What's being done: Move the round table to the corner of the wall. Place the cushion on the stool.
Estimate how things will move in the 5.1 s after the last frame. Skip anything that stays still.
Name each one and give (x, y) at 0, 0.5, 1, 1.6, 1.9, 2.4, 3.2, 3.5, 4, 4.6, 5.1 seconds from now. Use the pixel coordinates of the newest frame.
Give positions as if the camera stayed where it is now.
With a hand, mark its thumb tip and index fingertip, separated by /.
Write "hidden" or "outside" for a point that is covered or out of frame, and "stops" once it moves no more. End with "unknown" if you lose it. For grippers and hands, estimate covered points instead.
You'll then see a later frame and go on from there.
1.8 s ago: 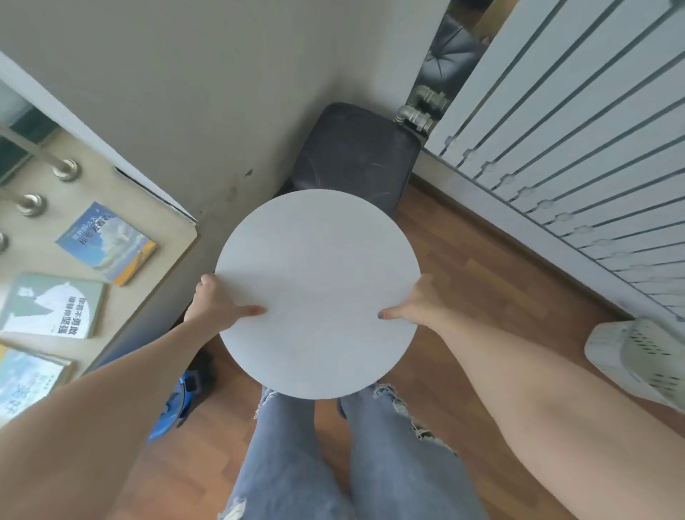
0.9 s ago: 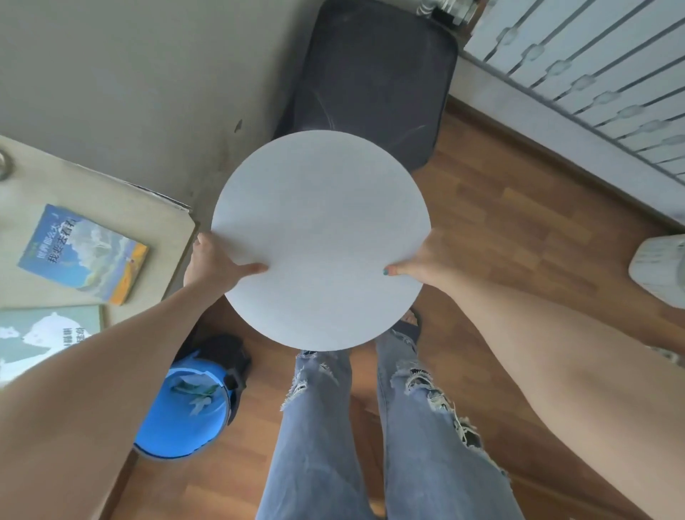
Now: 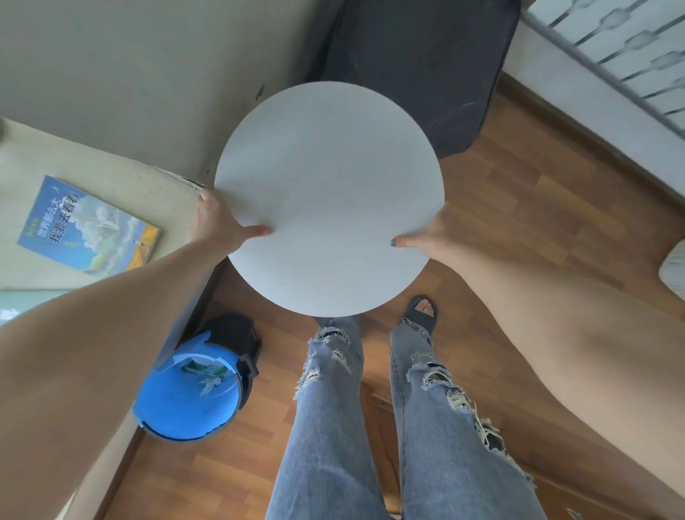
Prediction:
round white table: (330, 198) (323, 188) (321, 180) (326, 185) (326, 185) (326, 185) (326, 185) (326, 185) hidden hidden hidden
left hand: (272, 229)/(214, 197) (264, 219)/(208, 187) (262, 208)/(205, 180) (275, 227)/(248, 202) (326, 225)/(313, 199) (632, 171)/(602, 92) unknown
right hand: (391, 247)/(414, 211) (383, 237)/(413, 199) (372, 216)/(425, 181) (413, 232)/(420, 216) (454, 238)/(453, 217) outside unknown

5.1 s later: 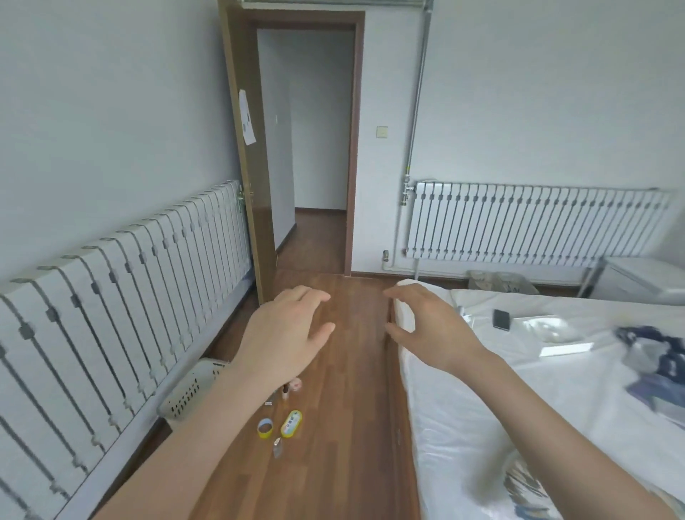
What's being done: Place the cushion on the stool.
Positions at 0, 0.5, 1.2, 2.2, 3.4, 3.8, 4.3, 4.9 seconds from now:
floral cushion: (541, 491) (541, 491) (541, 491) (541, 491) (565, 499) (544, 443) (503, 376) (370, 339)
left hand: (335, 316)/(331, 290) (442, 275)/(438, 256) (533, 310)/(531, 297) (551, 435)/(544, 416) (527, 462)/(518, 464) (504, 416)/(488, 408) (465, 359)/(449, 355) (332, 344)/(309, 343)
right hand: (388, 321)/(384, 290) (484, 285)/(485, 262) (599, 333)/(609, 315) (656, 504)/outside (605, 512)/outside (591, 456)/(623, 503) (547, 383)/(577, 409) (411, 328)/(429, 338)

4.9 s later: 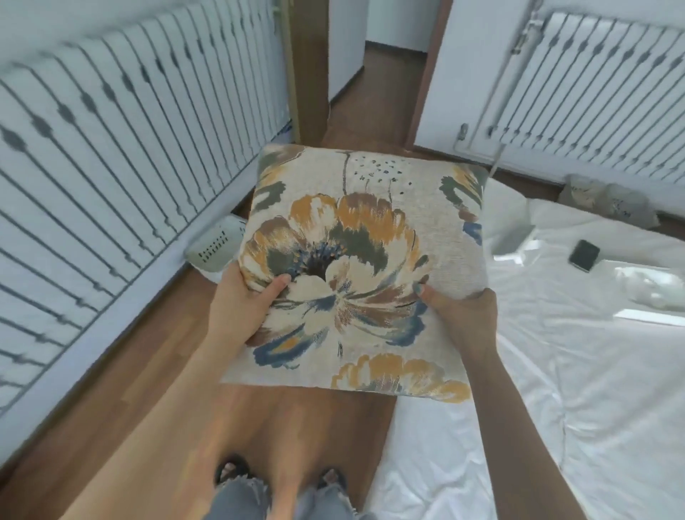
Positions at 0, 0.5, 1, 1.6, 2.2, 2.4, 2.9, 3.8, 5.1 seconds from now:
floral cushion: (359, 270) (91, 291) outside outside outside outside outside outside outside
left hand: (287, 273)/(259, 260) outside outside unknown
right hand: (415, 283)/(449, 292) (157, 271)/(218, 249) outside outside outside outside outside outside outside

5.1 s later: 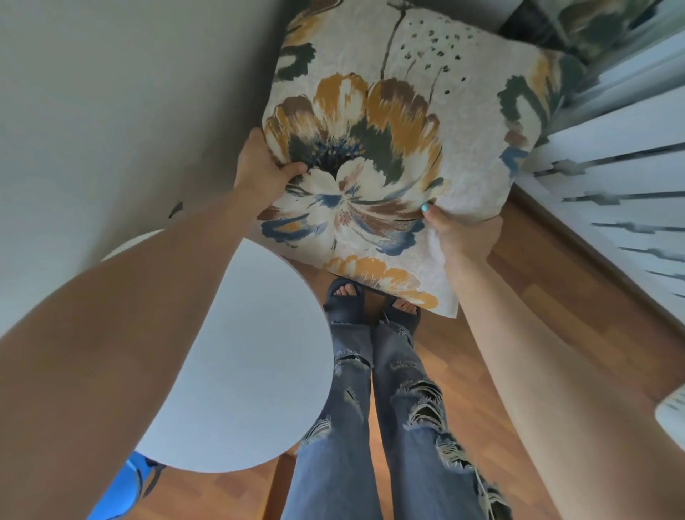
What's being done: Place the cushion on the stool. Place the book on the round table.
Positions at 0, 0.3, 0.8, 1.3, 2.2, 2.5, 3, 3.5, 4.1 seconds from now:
left hand: (304, 164)/(271, 139) (303, 162)/(268, 139) (288, 200)/(265, 157) (177, 303)/(137, 205) unknown
right hand: (424, 202)/(474, 211) (428, 203)/(488, 218) (451, 236)/(477, 202) (499, 230)/(510, 154) unknown

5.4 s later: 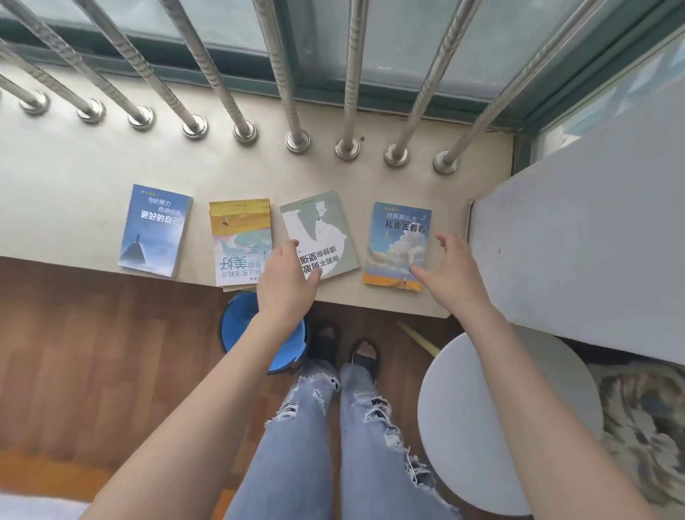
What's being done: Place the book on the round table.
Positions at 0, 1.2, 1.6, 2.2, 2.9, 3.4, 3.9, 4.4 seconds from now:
green polar bear book: (320, 235) (320, 235) (319, 232) (323, 233) (331, 244) (358, 310) (425, 367) (514, 404)
blue and orange cloud book: (397, 247) (397, 247) (399, 244) (400, 248) (402, 276) (426, 345) (484, 417) (554, 476)
left hand: (318, 265)/(293, 241) (321, 256)/(295, 260) (321, 257)/(293, 260) (321, 256)/(308, 250) (316, 264)/(311, 250) (336, 327)/(333, 310) (393, 374)/(390, 354) (469, 394)/(471, 374)
right hand: (414, 266)/(436, 234) (391, 266)/(435, 259) (388, 268)/(430, 262) (398, 263)/(417, 269) (420, 289)/(419, 293) (440, 357)/(439, 357) (491, 429)/(487, 429) (550, 489)/(542, 484)

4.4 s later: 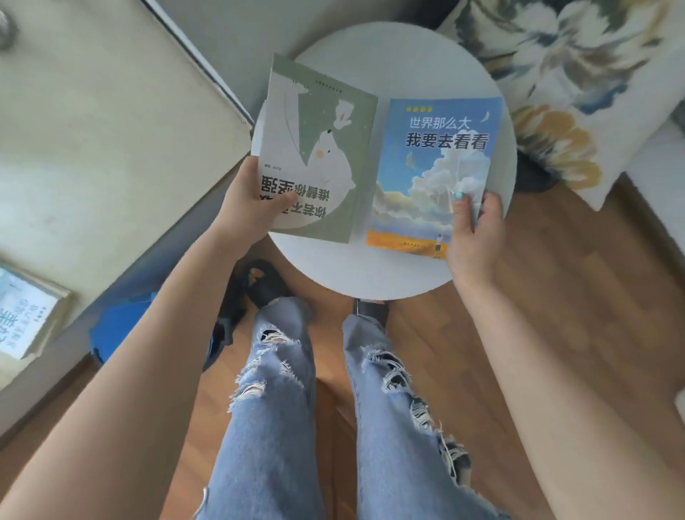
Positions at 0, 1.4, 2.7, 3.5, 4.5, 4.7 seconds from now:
green polar bear book: (316, 150) (388, 103) (252, 179) hidden hidden hidden
blue and orange cloud book: (435, 178) (471, 155) (318, 249) hidden hidden hidden
yellow and teal book: (24, 313) (24, 313) (24, 313) (24, 313) (5, 288) outside
left hand: (294, 195)/(278, 172) (344, 126)/(323, 88) (55, 338)/(41, 310) outside outside outside
right hand: (465, 196)/(461, 200) (472, 176)/(491, 214) (111, 296)/(110, 260) outside (5, 323)/(29, 271) outside/(20, 283)

